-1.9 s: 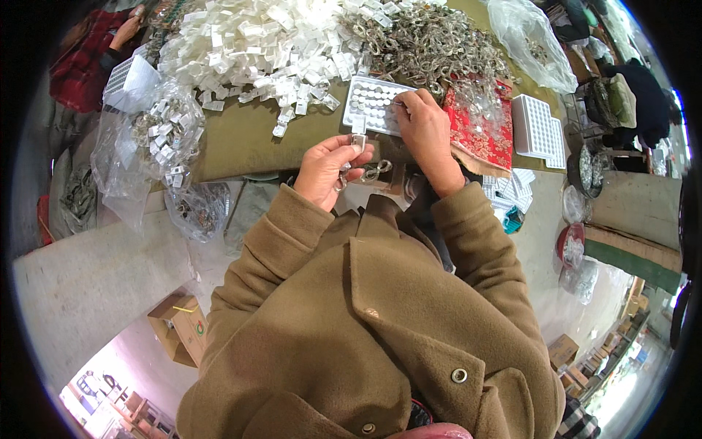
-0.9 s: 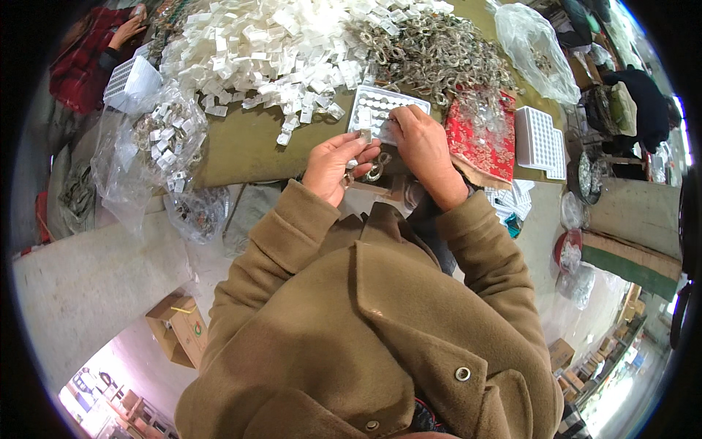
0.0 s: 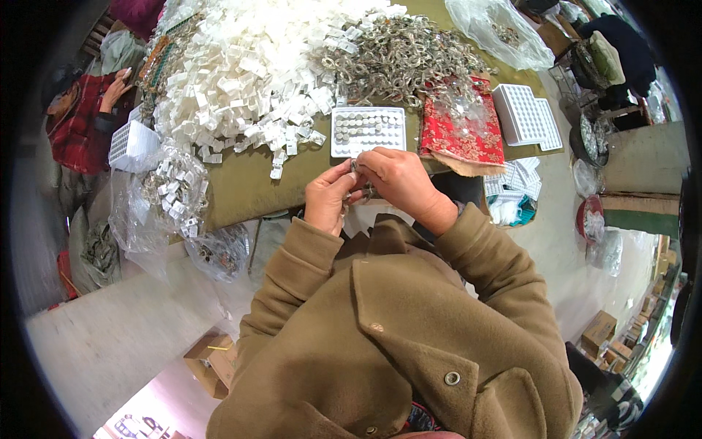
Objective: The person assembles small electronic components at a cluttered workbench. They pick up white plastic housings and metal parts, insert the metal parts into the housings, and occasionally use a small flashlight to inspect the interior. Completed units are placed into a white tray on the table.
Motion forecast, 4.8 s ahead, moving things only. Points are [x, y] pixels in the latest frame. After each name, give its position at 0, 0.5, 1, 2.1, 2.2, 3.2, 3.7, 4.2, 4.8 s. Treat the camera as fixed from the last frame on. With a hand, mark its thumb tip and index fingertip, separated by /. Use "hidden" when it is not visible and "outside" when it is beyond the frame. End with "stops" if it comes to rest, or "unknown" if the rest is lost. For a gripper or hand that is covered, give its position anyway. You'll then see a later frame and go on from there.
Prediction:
small LED keychain lights with metal clasps: [354, 168] [361, 170] [362, 172] [360, 176] [361, 175] [337, 201] [316, 222] [314, 211] [319, 202]
left hand: [353, 173]/[356, 161] [352, 166]/[356, 162] [358, 162]/[365, 162] [361, 185]/[361, 169] [361, 185]/[361, 170] [318, 193]/[324, 174] [299, 215]/[310, 195] [296, 206]/[311, 188] [302, 197]/[326, 195]
right hand: [366, 169]/[367, 166] [385, 155]/[379, 149] [402, 124]/[401, 121] [371, 180]/[372, 171] [369, 179]/[371, 168] [349, 191]/[325, 194] [323, 215]/[308, 218] [314, 196]/[306, 209] [371, 176]/[353, 173]

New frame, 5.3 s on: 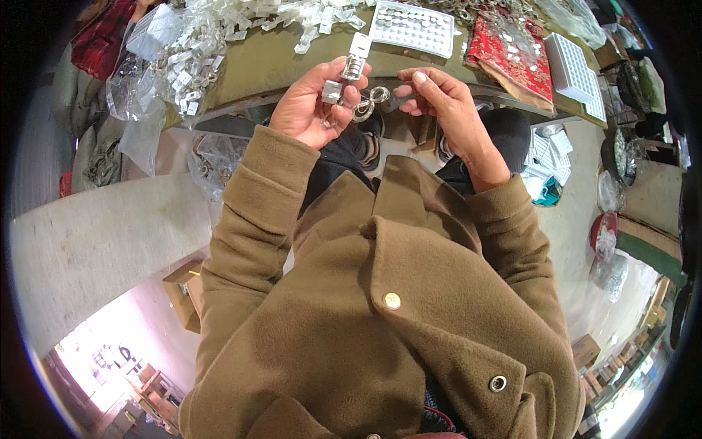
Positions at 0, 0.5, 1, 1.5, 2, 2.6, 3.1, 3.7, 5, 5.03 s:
small LED keychain lights with metal clasps: [351, 72] [335, 72] [331, 81] [322, 100] [305, 97] [321, 88] [330, 83] [328, 94] [336, 96] [339, 96]
left hand: [334, 59]/[363, 69] [320, 60]/[347, 66] [312, 72]/[345, 75] [302, 90]/[338, 91] [285, 87]/[322, 87] [304, 78]/[333, 81] [314, 74]/[344, 76] [310, 84]/[341, 87] [321, 86]/[350, 89] [324, 85]/[353, 89]
right hand: [419, 73]/[399, 74] [422, 75]/[405, 75] [440, 114]/[426, 120] [512, 111]/[493, 108] [451, 92]/[436, 99] [430, 113]/[418, 118] [444, 113]/[431, 116] [453, 100]/[440, 104] [445, 105]/[432, 109] [445, 105]/[433, 109]

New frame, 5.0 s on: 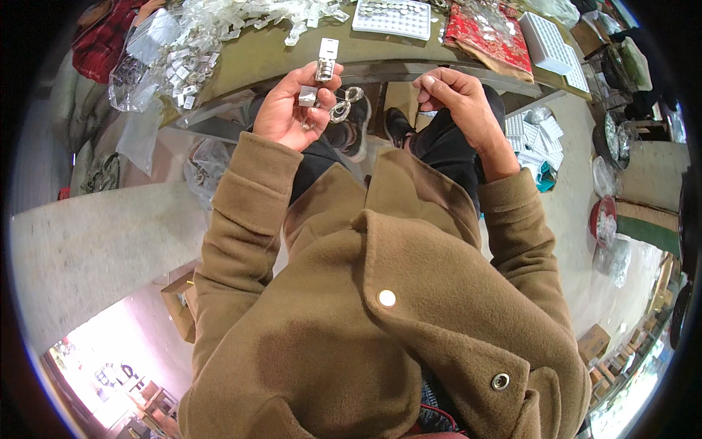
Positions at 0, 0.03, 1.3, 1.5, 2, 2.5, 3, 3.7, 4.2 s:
small LED keychain lights with metal clasps: [324, 75] [327, 74] [341, 52] [340, 49] [392, 90] [427, 70] [445, 49] [421, 44] [419, 61]
left hand: [309, 65]/[336, 69] [312, 65]/[339, 69] [327, 45]/[349, 50] [327, 43]/[348, 47] [386, 84]/[394, 94] [419, 58]/[429, 72] [433, 39]/[447, 50] [408, 36]/[422, 44] [409, 50]/[426, 60]
right hand: [426, 78]/[416, 85] [427, 78]/[416, 85] [382, 15]/[380, 12] [379, 17]/[376, 13] [492, 31]/[494, 30] [485, 50]/[487, 48] [489, 42]/[485, 36] [435, 36]/[431, 36] [488, 51]/[489, 46]

